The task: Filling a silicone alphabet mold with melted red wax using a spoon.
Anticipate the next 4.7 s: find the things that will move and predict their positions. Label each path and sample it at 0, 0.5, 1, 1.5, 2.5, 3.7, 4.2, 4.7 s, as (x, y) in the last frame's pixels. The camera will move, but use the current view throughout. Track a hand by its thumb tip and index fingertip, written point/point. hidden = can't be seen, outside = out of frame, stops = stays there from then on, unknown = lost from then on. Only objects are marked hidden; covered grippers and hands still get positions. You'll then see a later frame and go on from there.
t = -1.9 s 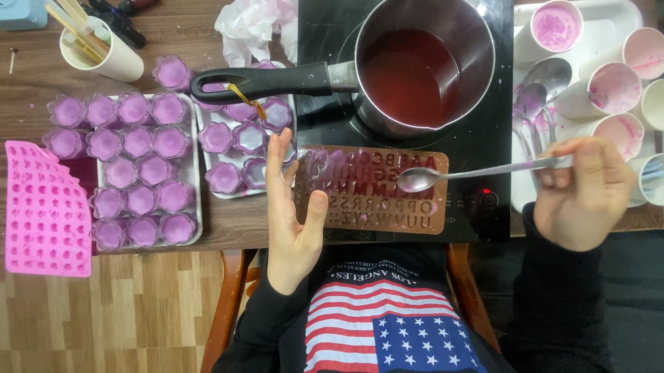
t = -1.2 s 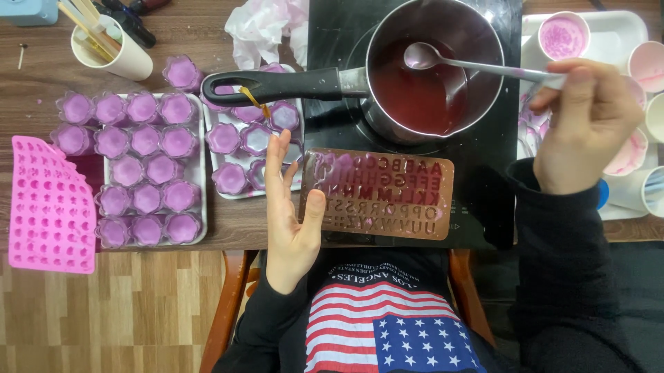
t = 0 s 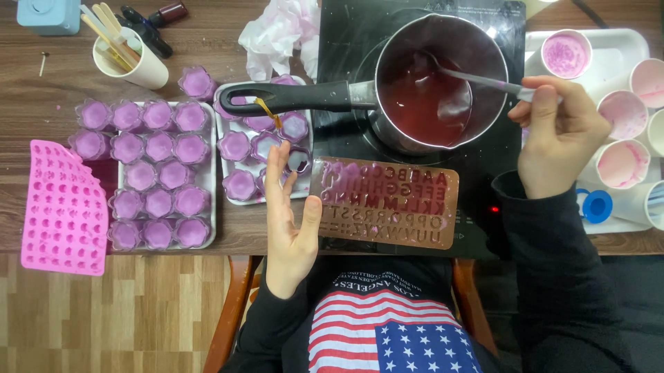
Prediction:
long metal spoon: (482, 80) (454, 108) (463, 97) (473, 99) (459, 180) (444, 206) (449, 209) (463, 205)
left hand: (318, 195)/(271, 146) (306, 190)/(264, 145) (301, 194)/(274, 146) (309, 200)/(286, 148) (301, 202)/(284, 154) (309, 201)/(295, 152) stops
right hand: (541, 83)/(526, 84) (531, 98)/(512, 109) (555, 107)/(531, 115) (567, 115)/(546, 125) (551, 183)/(528, 192) (521, 202)/(505, 205) (529, 205)/(513, 208) (545, 199)/(526, 206)

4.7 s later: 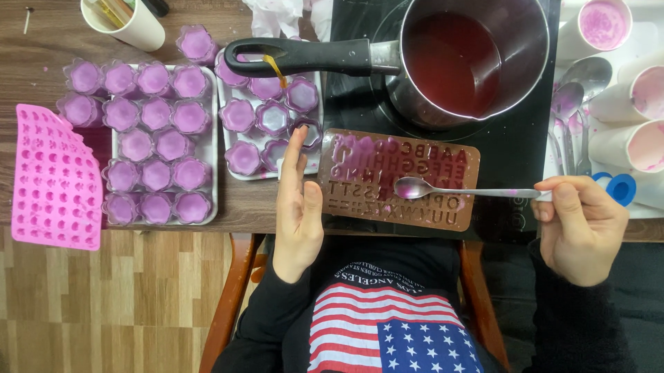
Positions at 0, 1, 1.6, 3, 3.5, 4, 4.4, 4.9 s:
long metal spoon: (472, 192) (462, 211) (480, 206) (464, 197) (468, 199) (474, 199) (481, 183) (466, 180)
right hand: (561, 186)/(539, 194) (546, 218)/(534, 211) (570, 204)/(552, 203) (548, 196)/(537, 194) (552, 192)/(540, 191) (555, 187)/(541, 188) (578, 180)/(558, 188) (555, 167)/(532, 177)

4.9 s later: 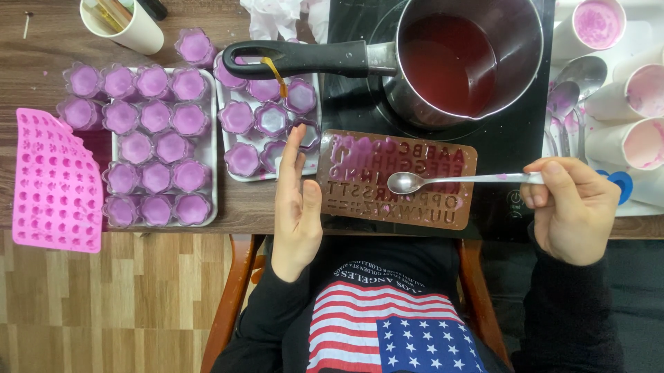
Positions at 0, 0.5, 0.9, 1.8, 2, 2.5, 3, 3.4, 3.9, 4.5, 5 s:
long metal spoon: (465, 179) (464, 191) (467, 195) (545, 115) (523, 80) (484, 74) (483, 80) (487, 80) (494, 73) stops
left hand: (311, 181)/(295, 130) (312, 182)/(294, 129) (311, 180)/(293, 130) (312, 181)/(297, 132) (313, 181)/(297, 133) (318, 181)/(303, 135) (319, 179)/(303, 134) (323, 177)/(306, 137) (325, 190)/(319, 169) (320, 194)/(309, 173) (314, 194)/(305, 175)
right hand: (552, 165)/(530, 175) (548, 177)/(529, 185) (551, 183)/(532, 191) (663, 151)/(633, 158) (637, 109)/(606, 117) (553, 83)/(540, 87) (520, 95)/(526, 84) (534, 106)/(553, 87) (485, 174)/(491, 165) (473, 220)/(466, 207) (465, 230)/(458, 216)

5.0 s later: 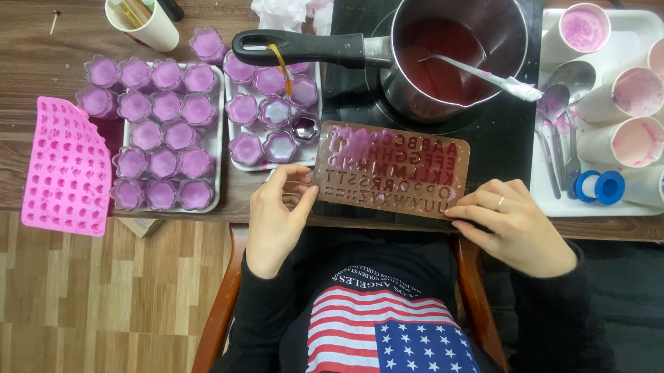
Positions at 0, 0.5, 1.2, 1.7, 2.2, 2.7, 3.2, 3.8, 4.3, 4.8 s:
brown silicone alphabet mold: (390, 170) (389, 169) (387, 161) (384, 161) (380, 166) (371, 169) (367, 170) (356, 176) (349, 175) (350, 177)
left hand: (314, 188)/(307, 170) (309, 174)/(302, 158) (304, 154)/(295, 145) (328, 187)/(322, 186) (335, 198)/(329, 200) (349, 230)/(348, 235) (356, 245)/(358, 255) (329, 244)/(333, 254) (306, 233)/(309, 246) (292, 219)/(299, 226)
right hand: (456, 228)/(450, 214) (479, 195)/(477, 179) (484, 172)/(474, 149) (478, 179)/(467, 161) (467, 193)/(458, 180) (449, 201)/(439, 193) (440, 207)/(432, 201) (419, 159)/(399, 135) (414, 155)/(392, 126) (420, 163)/(404, 128)

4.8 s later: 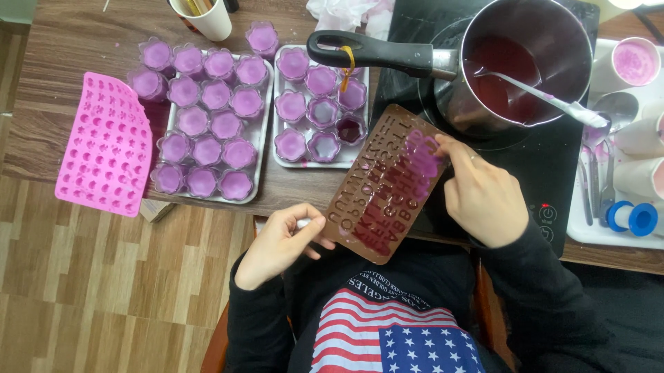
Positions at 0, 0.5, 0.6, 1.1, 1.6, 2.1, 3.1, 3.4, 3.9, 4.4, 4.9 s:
long metal spoon: (541, 94) (541, 94) (541, 94) (541, 94) (541, 94) (541, 94) (541, 94) (541, 94) (534, 108) (520, 99) (521, 89)
brown silicone alphabet mold: (386, 183) (398, 186) (399, 187) (411, 184) (429, 176) (437, 177) (438, 183) stops
left hand: (322, 220)/(326, 228) (320, 198)/(325, 199) (323, 193)/(327, 195) (332, 172)/(336, 173) (359, 143)/(358, 145) (374, 130)/(366, 135) (353, 179)/(345, 177) (354, 180)/(349, 174) stops
right hand: (457, 177)/(444, 141) (481, 197)/(472, 174) (484, 201)/(477, 181) (494, 207)/(485, 184) (510, 216)/(503, 202) (513, 223)/(508, 213) (521, 214)/(525, 203) (530, 204)/(537, 193) (578, 145)/(593, 130) (566, 138)/(575, 125) (553, 127)/(557, 110)

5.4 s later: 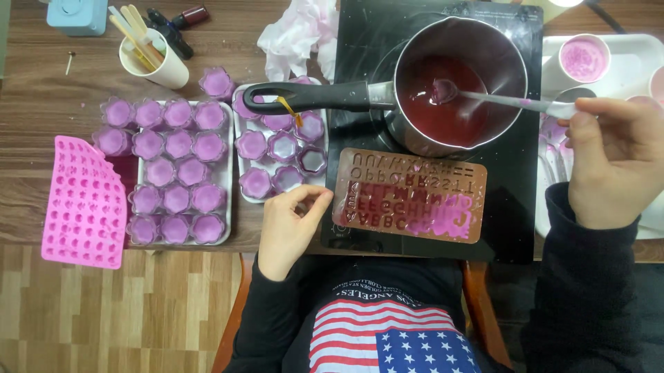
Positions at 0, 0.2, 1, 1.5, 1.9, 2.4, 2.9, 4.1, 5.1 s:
long metal spoon: (502, 100) (498, 103) (479, 102) (488, 98) (495, 101) (499, 114) (462, 182) (428, 204) (432, 206)
left hand: (327, 195)/(326, 191) (327, 194)/(327, 191) (325, 190)/(326, 189) (328, 193)/(329, 195) (325, 184)/(325, 184) (337, 179)/(330, 152) (321, 178)/(315, 148) (310, 178)/(308, 140) (316, 178)/(315, 143)
right hand: (576, 112)/(583, 111) (571, 115)/(572, 110) (564, 128)/(562, 122) (572, 129)/(572, 123) (582, 133)/(581, 127) (590, 143)/(589, 138) (558, 193)/(554, 187) (509, 201)/(505, 196) (510, 205)/(508, 201)

